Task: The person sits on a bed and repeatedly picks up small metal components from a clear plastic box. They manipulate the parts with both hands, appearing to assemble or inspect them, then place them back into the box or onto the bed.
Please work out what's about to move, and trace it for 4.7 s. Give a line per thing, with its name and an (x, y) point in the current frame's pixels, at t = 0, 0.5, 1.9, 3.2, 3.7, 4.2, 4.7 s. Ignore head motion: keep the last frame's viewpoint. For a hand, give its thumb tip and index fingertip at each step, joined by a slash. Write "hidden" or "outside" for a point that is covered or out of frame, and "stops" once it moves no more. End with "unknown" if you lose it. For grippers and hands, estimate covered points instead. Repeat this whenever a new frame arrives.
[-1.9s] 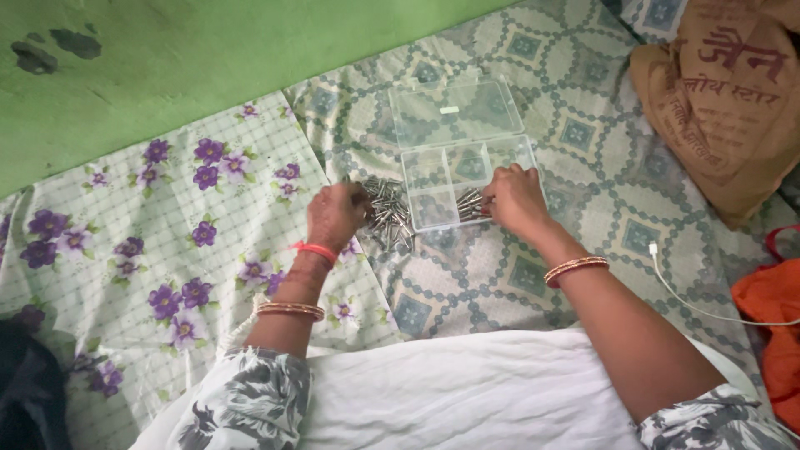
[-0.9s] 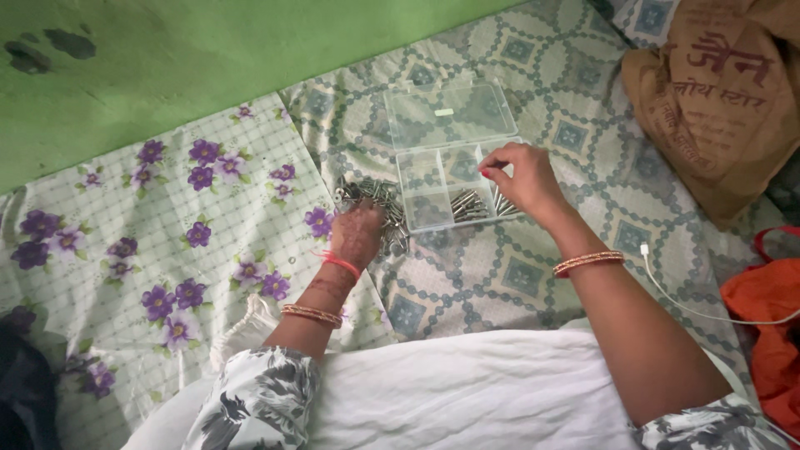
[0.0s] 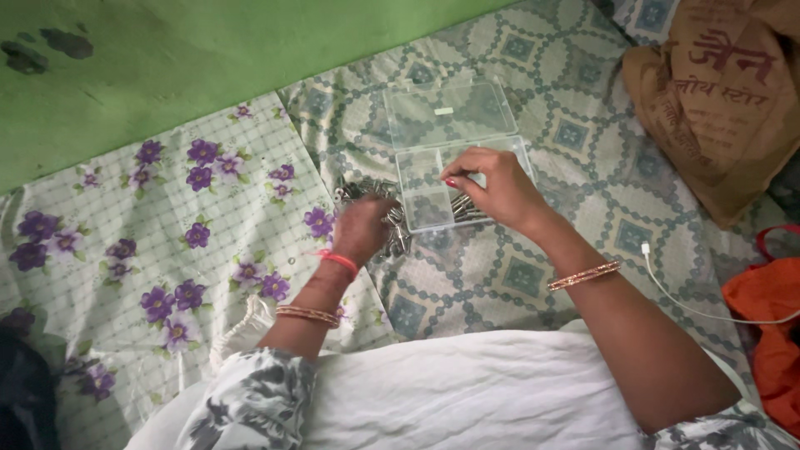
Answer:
left hand: (385, 223)/(397, 208) (388, 227)/(392, 229) (425, 151)/(422, 139) stops
right hand: (452, 181)/(445, 175) (451, 185)/(445, 178) (454, 148)/(451, 139) (454, 150)/(447, 139) (453, 151)/(445, 148) (454, 147)/(446, 145) (458, 145)/(446, 145)

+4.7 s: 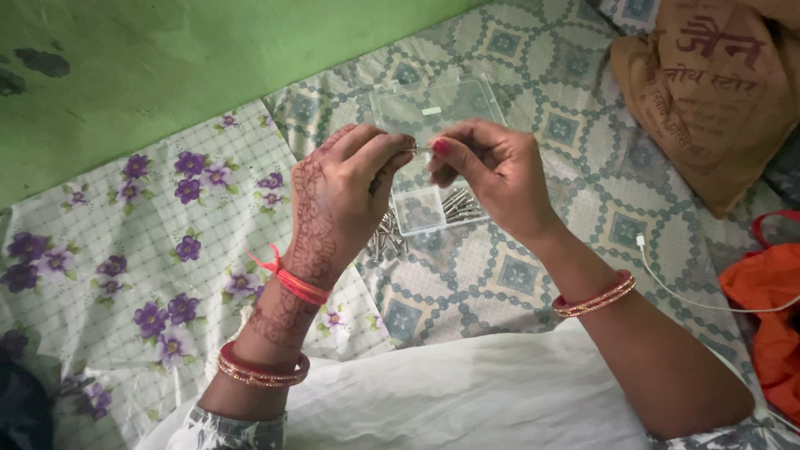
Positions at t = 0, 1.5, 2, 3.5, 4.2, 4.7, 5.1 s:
right hand: (441, 148)/(430, 148) (439, 151)/(433, 140) (445, 145)/(437, 142) (444, 148)/(433, 150) (437, 162)/(432, 140) (451, 143)/(444, 166) (443, 148)/(439, 139)

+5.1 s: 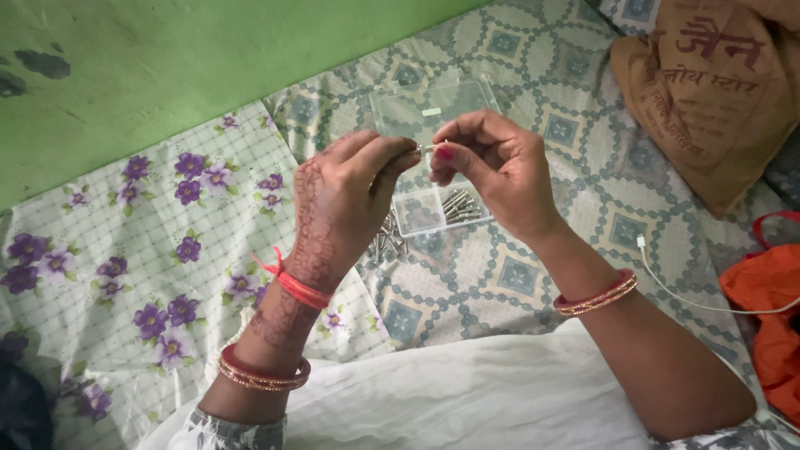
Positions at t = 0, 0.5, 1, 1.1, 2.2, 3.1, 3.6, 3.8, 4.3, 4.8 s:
silver bolt with nut: (429, 148) (432, 147) (427, 154) (430, 157) (462, 184) hidden hidden hidden hidden hidden
left hand: (413, 156)/(405, 149) (418, 160)/(410, 150) (419, 159)/(406, 154) (412, 166)/(399, 161) (379, 227)/(382, 219) (371, 212)/(367, 207) (376, 224)/(378, 220) (369, 217)/(370, 219) (361, 183)/(366, 187) (376, 163)/(367, 161)
right hand: (444, 148)/(440, 140) (456, 135)/(447, 153) (437, 161)/(432, 148) (444, 163)/(443, 152) (468, 188)/(466, 180) (443, 207)/(438, 195) (451, 204)/(441, 192) (450, 200)/(443, 187) (435, 191)/(432, 178) (426, 186)/(418, 154)

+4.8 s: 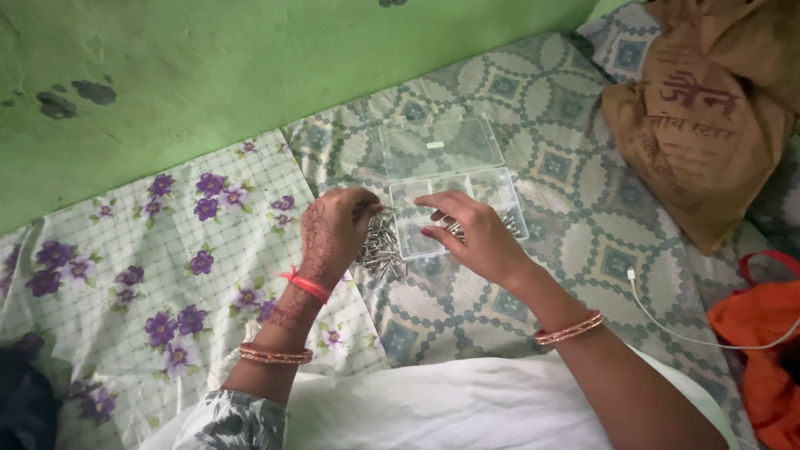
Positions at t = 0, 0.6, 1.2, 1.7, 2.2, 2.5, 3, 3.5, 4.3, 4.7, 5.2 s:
silver bolt with nut: hidden (405, 200) (419, 207) (424, 206) (419, 207) (422, 205) (419, 210) (423, 207) (424, 212) (470, 224) (472, 221)
left hand: (379, 208)/(372, 205) (400, 209)/(405, 192) (407, 210)/(409, 195) (404, 212)/(415, 196) (403, 215)/(410, 203) (396, 215)/(406, 203) (393, 219)/(407, 205) (403, 216)/(406, 206) (414, 227)/(418, 201) (418, 228)/(419, 201) (414, 214)/(413, 195)
right hand: (425, 232)/(418, 202) (434, 204)/(425, 192) (436, 208)/(424, 218) (436, 213)/(435, 194) (433, 212)/(432, 203) (435, 212)/(433, 201) (434, 210)/(430, 208) (433, 216)/(430, 201) (432, 219)/(429, 207) (435, 215)/(434, 205) (440, 215)/(437, 206)

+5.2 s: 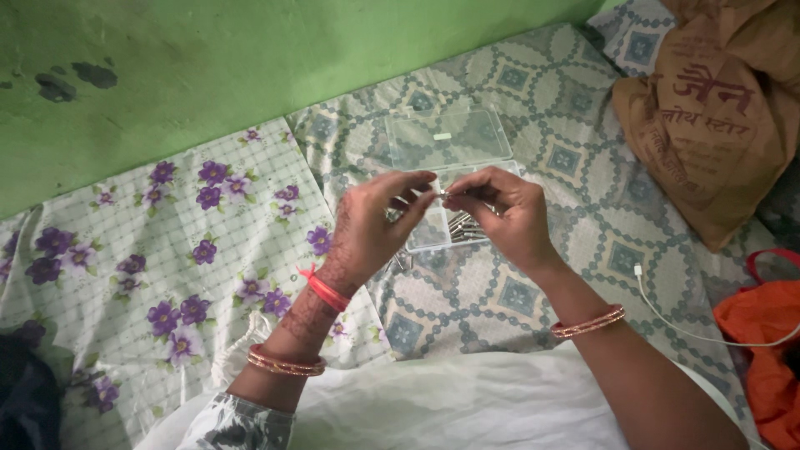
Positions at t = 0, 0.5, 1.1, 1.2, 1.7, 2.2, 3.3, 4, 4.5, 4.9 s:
silver bolt with nut: (401, 200) (419, 205) (406, 211) (411, 208) (438, 194) (444, 194) (441, 193) (444, 193) stops
left hand: (433, 199)/(432, 180) (431, 209)/(430, 196) (434, 207)/(430, 198) (429, 203)/(423, 197) (430, 202)/(426, 192) (424, 200)/(424, 192) (429, 201)/(427, 189) (424, 198)/(426, 191) stops
right hand: (457, 201)/(455, 192) (451, 211)/(445, 199) (452, 208)/(448, 195) (454, 205)/(450, 195) (456, 194)/(445, 190) (454, 203)/(454, 180) (456, 192)/(450, 193) (458, 192)/(454, 192) (465, 189)/(461, 192) (478, 179)/(466, 198)

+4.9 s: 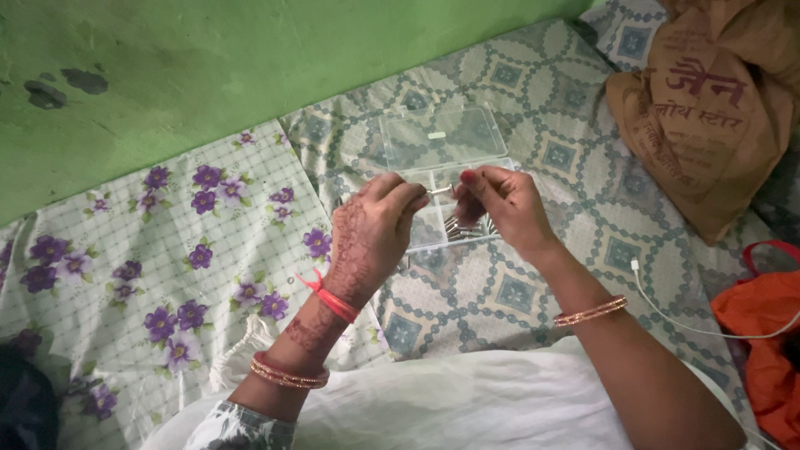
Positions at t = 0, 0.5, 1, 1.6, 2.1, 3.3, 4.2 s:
silver bolt with nut: (440, 190) (435, 183) (438, 185) (433, 190) (435, 194) (492, 209) hidden
left hand: (425, 199)/(422, 196) (420, 193)/(417, 188) (421, 196)/(418, 191) (419, 199)/(416, 195) (427, 201)/(422, 196) (387, 225)/(376, 223) (380, 241)/(362, 204)
right hand: (471, 179)/(460, 198) (483, 225)/(468, 222) (472, 229)/(469, 225) (460, 204)/(460, 201) (446, 194)/(443, 187) (492, 209)/(489, 209) (473, 216)/(473, 211)

